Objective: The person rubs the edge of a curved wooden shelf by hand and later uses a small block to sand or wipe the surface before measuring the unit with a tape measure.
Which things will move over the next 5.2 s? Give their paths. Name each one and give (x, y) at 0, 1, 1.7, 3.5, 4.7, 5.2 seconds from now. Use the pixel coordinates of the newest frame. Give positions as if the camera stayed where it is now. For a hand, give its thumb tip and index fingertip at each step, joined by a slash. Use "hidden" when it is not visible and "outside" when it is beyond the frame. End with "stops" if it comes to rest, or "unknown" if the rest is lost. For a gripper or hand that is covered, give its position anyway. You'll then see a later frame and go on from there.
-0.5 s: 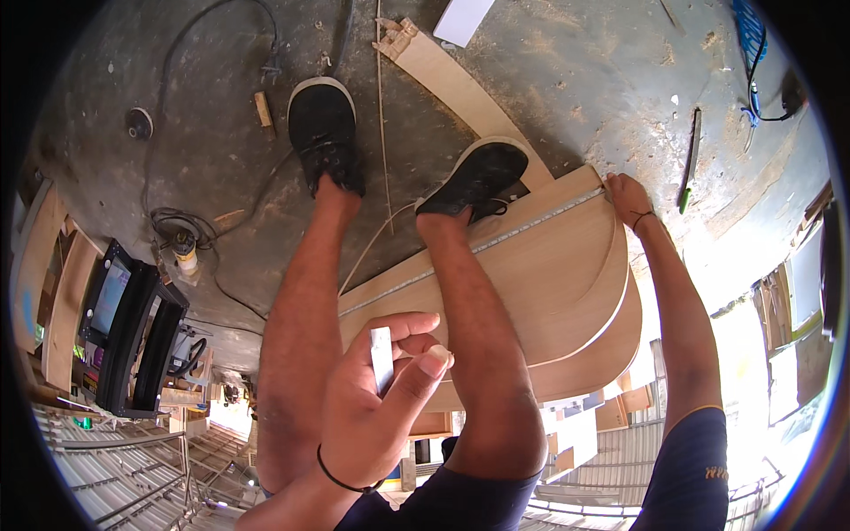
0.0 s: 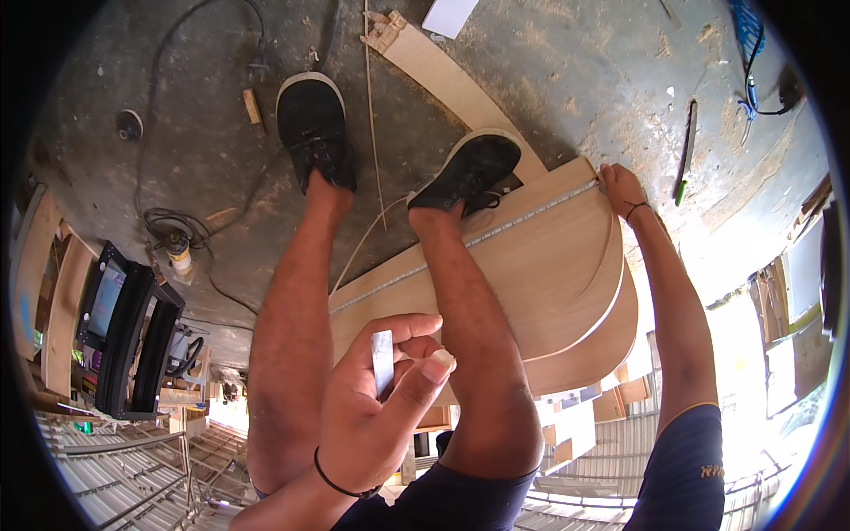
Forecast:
small flat metal blade: (382, 362) (399, 369) (397, 365) (380, 342) (363, 330) (348, 339)
small pale sanding block: hidden hidden hidden (633, 199) (626, 160) (592, 171)
thin curved strip of edge banding: (604, 247) (607, 246) (600, 233) (533, 90) stops
left hand: (441, 364)/(429, 321) (457, 371)/(443, 337) (454, 364)/(439, 330) (430, 339)/(417, 314) (406, 324)/(399, 306) (397, 333)/(387, 305)
right hand: (602, 164)/(607, 178) (604, 163)/(605, 178) (596, 155)/(601, 167) (639, 189)/(627, 190) (609, 156)/(619, 158) (593, 162)/(596, 163)

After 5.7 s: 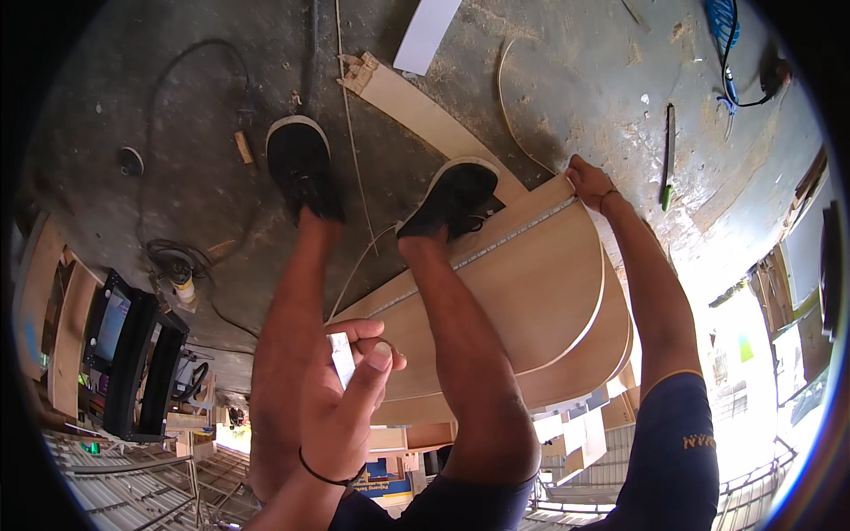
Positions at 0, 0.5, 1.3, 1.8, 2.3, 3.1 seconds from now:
small flat metal blade: (343, 358) (362, 355) (365, 351) (371, 352) (344, 344) (297, 383)
small pale sanding block: (571, 175) hidden hidden hidden (564, 354) (566, 341)
left hand: (381, 350)/(374, 327) (398, 346)/(396, 328) (404, 344)/(401, 330) (407, 349)/(405, 336) (378, 345)/(375, 332) (318, 385)/(319, 376)
right hand: (568, 170)/(573, 168) (588, 201)/(592, 199) (599, 226)/(605, 223) (591, 306)/(597, 304) (557, 356)/(570, 344) (561, 336)/(571, 336)

